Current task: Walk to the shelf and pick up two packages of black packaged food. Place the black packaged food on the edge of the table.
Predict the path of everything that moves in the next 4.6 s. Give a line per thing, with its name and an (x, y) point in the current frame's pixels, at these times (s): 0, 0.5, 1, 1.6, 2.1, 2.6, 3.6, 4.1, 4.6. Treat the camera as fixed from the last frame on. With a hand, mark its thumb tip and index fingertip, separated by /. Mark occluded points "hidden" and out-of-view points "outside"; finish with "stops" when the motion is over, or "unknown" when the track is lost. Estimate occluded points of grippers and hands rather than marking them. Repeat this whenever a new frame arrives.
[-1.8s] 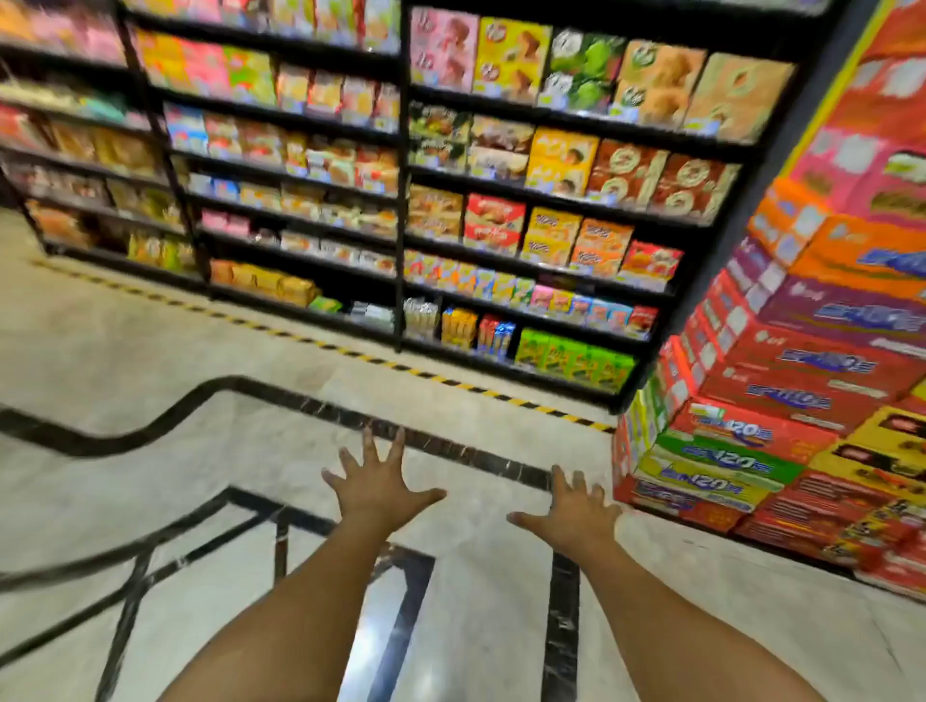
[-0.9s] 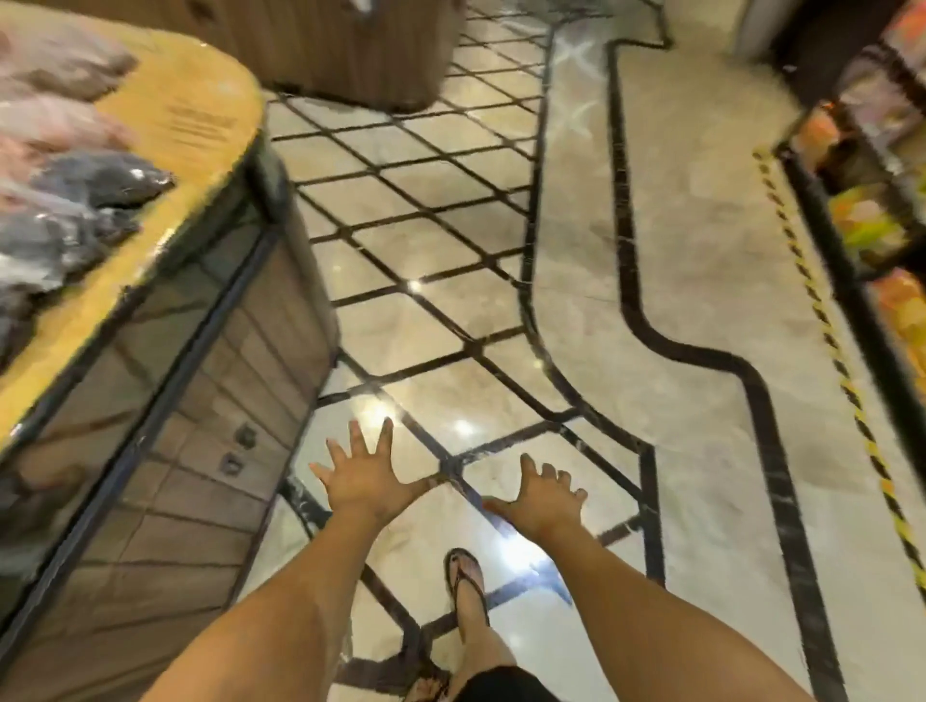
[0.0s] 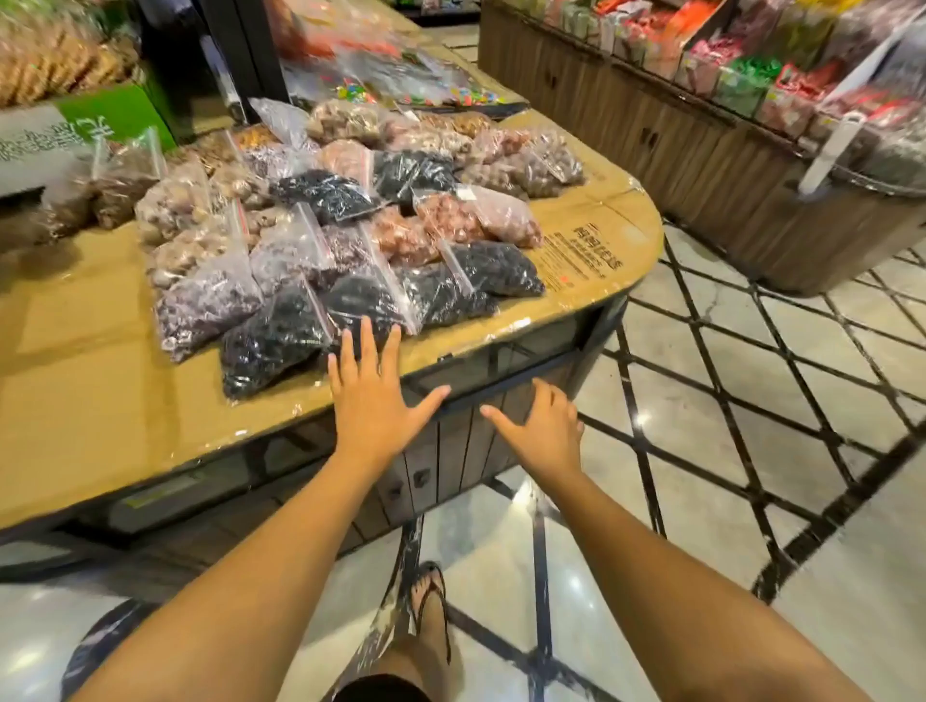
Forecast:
bag of black dried fruit: (326, 195) (326, 195) (343, 204) (345, 201) (334, 159) (460, 223) (551, 181) (598, 169) (584, 233)
bag of black dried fruit: (412, 174) (412, 174) (400, 168) (400, 165) (475, 134) (539, 244) (558, 239) (568, 237) (550, 234)
left hand: (446, 385)/(393, 328) (414, 192)/(349, 159) (360, 172)/(282, 178) (349, 157)/(285, 201) (348, 128)/(279, 166) (448, 228)/(462, 217) (542, 186)/(536, 191) (542, 210)/(505, 248) (515, 226)/(518, 236)
right hand: (487, 404)/(539, 379) (462, 227)/(506, 210) (405, 186)/(420, 145) (408, 187)/(423, 154) (489, 148)/(486, 120) (550, 258)/(519, 228) (613, 177)/(540, 154) (611, 184)/(579, 142) (606, 243)/(567, 196)

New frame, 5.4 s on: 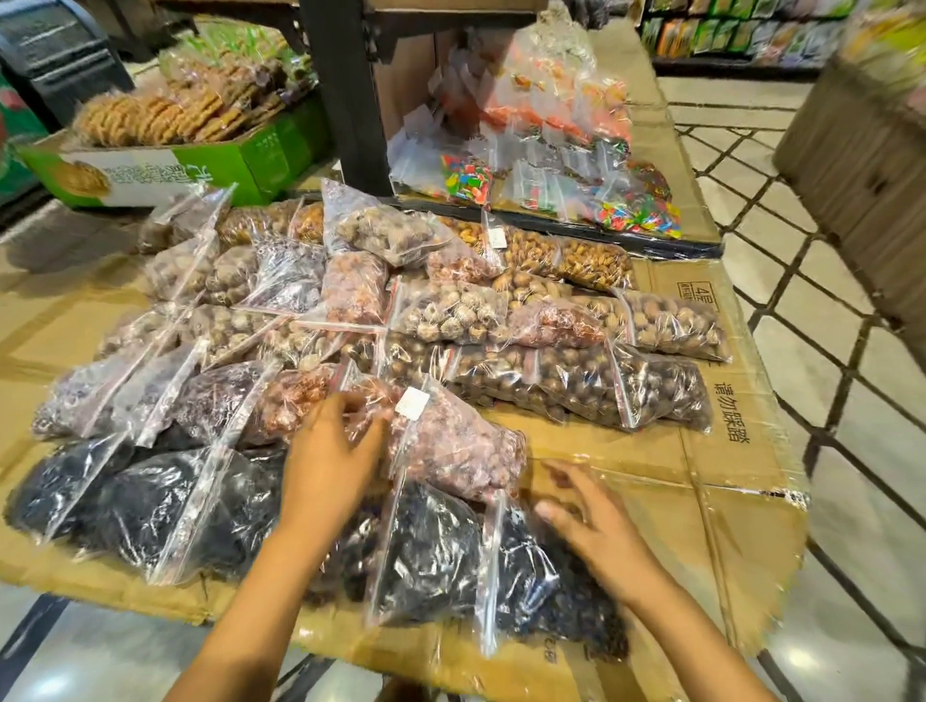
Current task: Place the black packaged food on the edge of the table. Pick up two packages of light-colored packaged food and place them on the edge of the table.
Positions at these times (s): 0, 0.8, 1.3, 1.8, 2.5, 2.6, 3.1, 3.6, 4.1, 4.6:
bag of beige dried plums: (391, 233) (410, 235) (396, 222) (137, 338) (44, 523) outside outside outside outside outside
bag of beige dried plums: (449, 311) (437, 311) (430, 307) (397, 350) (289, 486) (257, 461) (109, 395) outside outside outside
left hand: (388, 412)/(359, 397) (386, 252)/(418, 207) (392, 237)/(385, 203) (184, 370)/(146, 331) (87, 561)/(17, 524) outside outside outside outside outside
right hand: (534, 506)/(534, 454) (439, 338)/(468, 282) (419, 325)/(471, 286) (355, 399)/(440, 332) (214, 554)/(338, 461) (173, 528)/(301, 448) (2, 439)/(174, 381) outside outside outside

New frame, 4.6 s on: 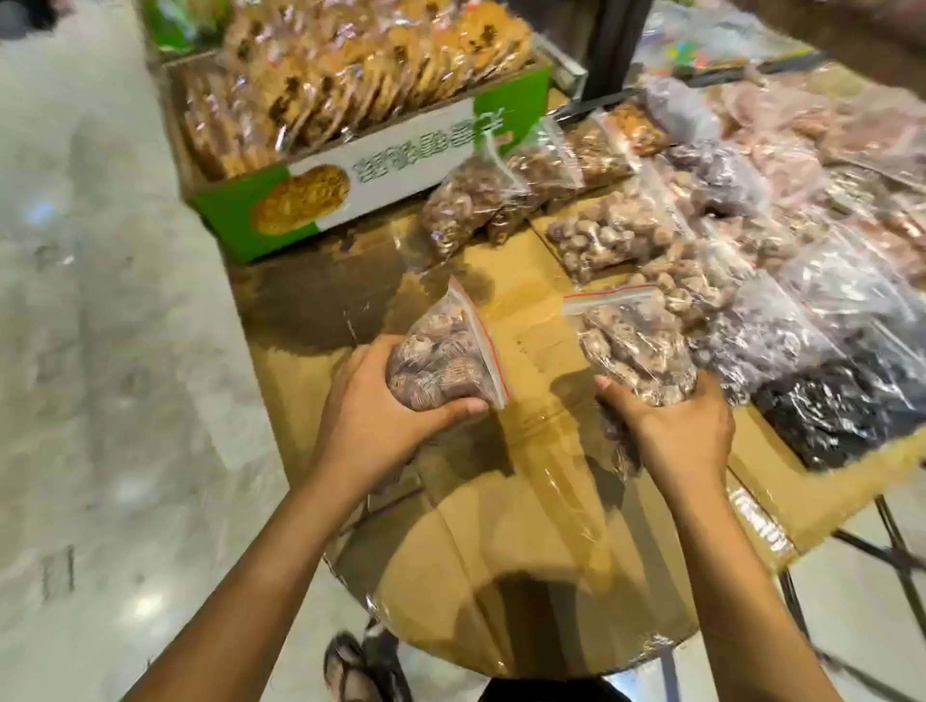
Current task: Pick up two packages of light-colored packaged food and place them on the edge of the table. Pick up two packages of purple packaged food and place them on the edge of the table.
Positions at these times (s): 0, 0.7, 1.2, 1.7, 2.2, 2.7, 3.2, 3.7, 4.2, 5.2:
bag of beige dried plums: (441, 362) (557, 251) (576, 228) (576, 242) (574, 253) (543, 264) stops
bag of beige dried plums: (634, 347) (691, 354) (635, 305) (638, 305) (623, 309) (612, 314) stops
left hand: (484, 404)/(424, 349) (591, 264)/(539, 238) (601, 235)/(555, 214) (603, 246)/(548, 226) (591, 260)/(551, 222) (696, 400)/(649, 324) (814, 520)/(751, 438) (800, 343)/(729, 304) (811, 223)/(739, 195) (758, 126)/(666, 142)
right hand: (594, 368)/(653, 371) (640, 340)/(668, 379) (601, 276)/(657, 348) (604, 267)/(666, 343) (599, 290)/(660, 337) (783, 509)/(796, 523) (870, 617)/outside (899, 364)/outside (873, 207)/(892, 181) (720, 96)/(704, 120)

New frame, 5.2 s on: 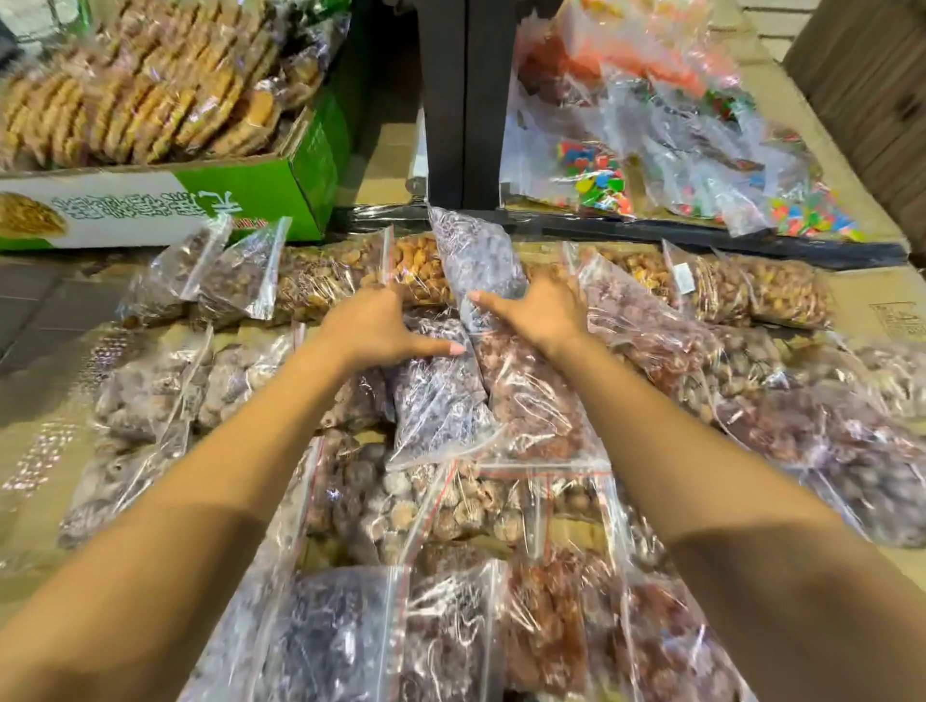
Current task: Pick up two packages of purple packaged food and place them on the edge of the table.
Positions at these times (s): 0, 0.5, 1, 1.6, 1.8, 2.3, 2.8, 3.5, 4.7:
bag of purple dried fruit: (438, 398) (434, 398) (340, 401) (184, 652) (156, 655) (116, 632) outside (38, 691) (81, 682)
bag of purple dried fruit: (480, 261) (475, 263) (512, 339) (461, 603) (429, 632) (161, 629) outside outside outside
left hand: (473, 350)/(409, 308) (464, 366)/(409, 351) (286, 359)/(281, 372) (103, 627)/(84, 642) (97, 621)/(86, 637) (55, 614)/(44, 633) outside outside outside/(72, 499)
right hand: (459, 284)/(518, 296) (458, 288)/(530, 251) (491, 351)/(556, 308) outside/(505, 531) (401, 687)/(454, 605) (101, 668)/(189, 580) outside (56, 630)/(132, 614) (286, 594)/(293, 577)

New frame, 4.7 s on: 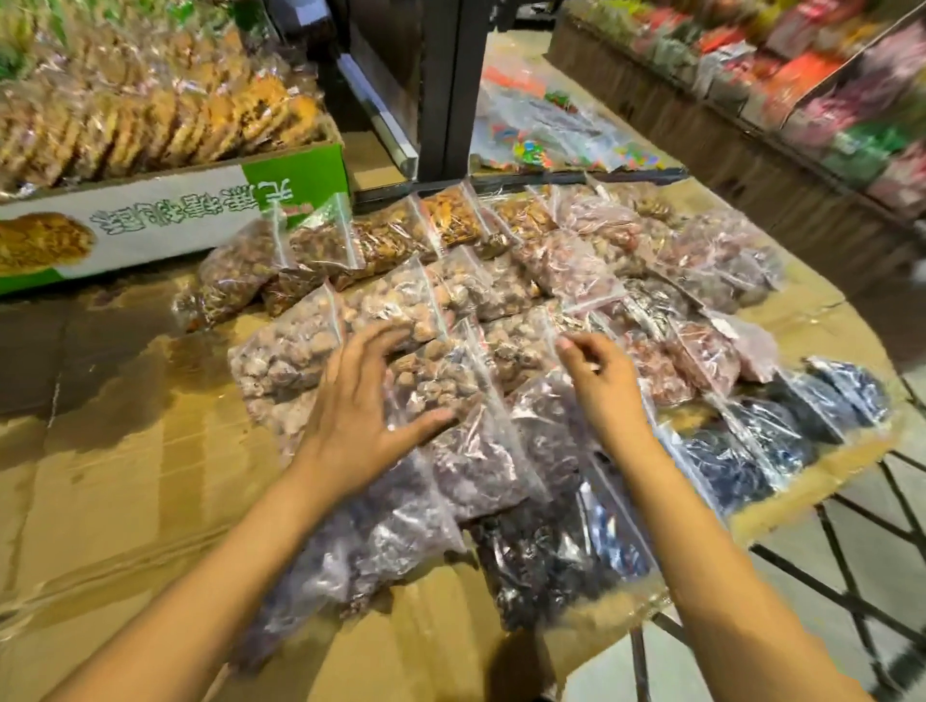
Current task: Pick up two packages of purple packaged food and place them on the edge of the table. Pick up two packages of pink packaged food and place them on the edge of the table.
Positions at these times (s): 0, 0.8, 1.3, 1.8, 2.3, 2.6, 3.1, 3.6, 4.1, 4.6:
bag of pink dried fruit: (572, 269) (564, 277) (578, 264) (701, 265) (824, 285) (810, 286) (889, 247) (881, 297) (893, 293) (893, 293)
bag of pink dried fruit: (596, 216) (586, 209) (654, 211) (853, 279) (832, 298) (771, 332) (883, 306) (861, 289) (837, 300) (837, 300)
bag of pink dried fruit: (712, 239) (712, 239) (712, 239) (712, 239) (712, 239) (712, 239) (712, 239) (712, 239) (710, 248) (683, 251)
left hand: (452, 411)/(410, 328) (592, 269)/(534, 245) (578, 247)/(571, 261) (675, 250)/(688, 263) (786, 280)/(801, 287) (763, 290)/(781, 292) (868, 253)/(845, 262) (892, 285)/(864, 310) (879, 301)/(859, 311) (882, 308)/(872, 310)
right hand: (557, 342)/(551, 339) (590, 230)/(592, 217) (661, 214)/(669, 218) (840, 270)/(826, 267) (837, 313)/(822, 288) (788, 354)/(754, 334) (916, 254)/(795, 270) (852, 316)/(824, 302) (761, 230)/(708, 210) (723, 239)/(699, 232)

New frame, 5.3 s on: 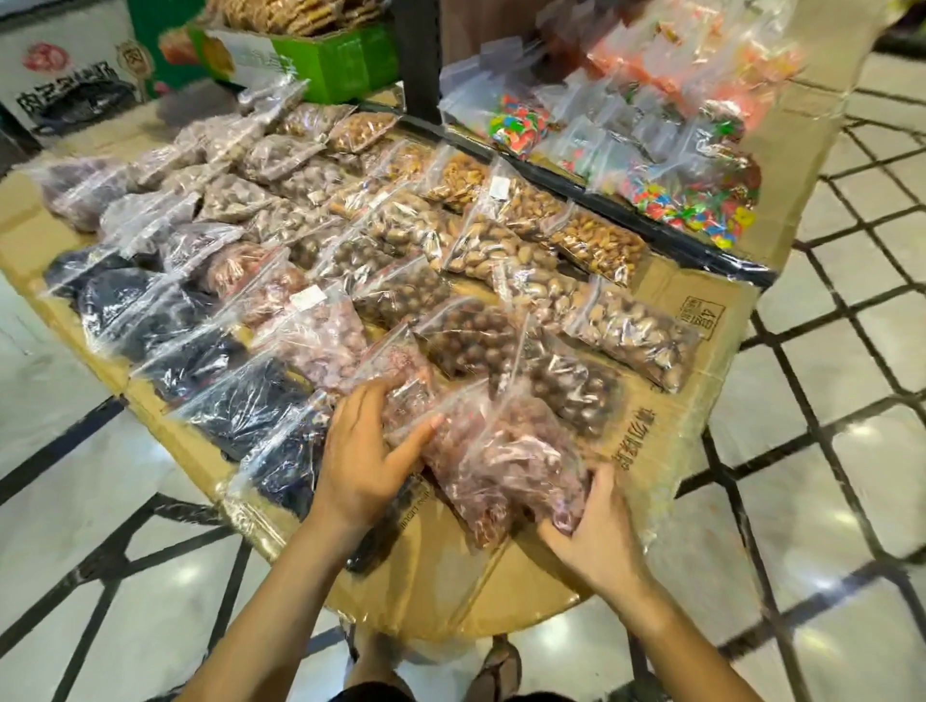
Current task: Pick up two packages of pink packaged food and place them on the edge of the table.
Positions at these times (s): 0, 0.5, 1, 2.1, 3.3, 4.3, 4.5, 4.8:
bag of pink dried fruit: (460, 456) (466, 454) (454, 428) (408, 402) (408, 402) (408, 402) (377, 368) (370, 379)
bag of pink dried fruit: (401, 379) (401, 379) (401, 379) (356, 368) (368, 376) (351, 352) stops
bag of pink dried fruit: (524, 456) (534, 490) (527, 481) (495, 445) (493, 442) (451, 430) (423, 428) (423, 428)
left hand: (436, 418)/(406, 381) (493, 407)/(450, 407) (449, 357)/(421, 392) (332, 345)/(317, 331) (399, 360)/(389, 371) (313, 302)/(322, 320) (281, 309)/(271, 308) (286, 320)/(277, 329)
right hand: (535, 515)/(571, 463) (532, 559)/(593, 488) (525, 527)/(559, 438) (439, 470)/(506, 379) (466, 476)/(520, 413) (448, 435)/(508, 375) (369, 378)/(439, 309) (323, 373)/(400, 312)

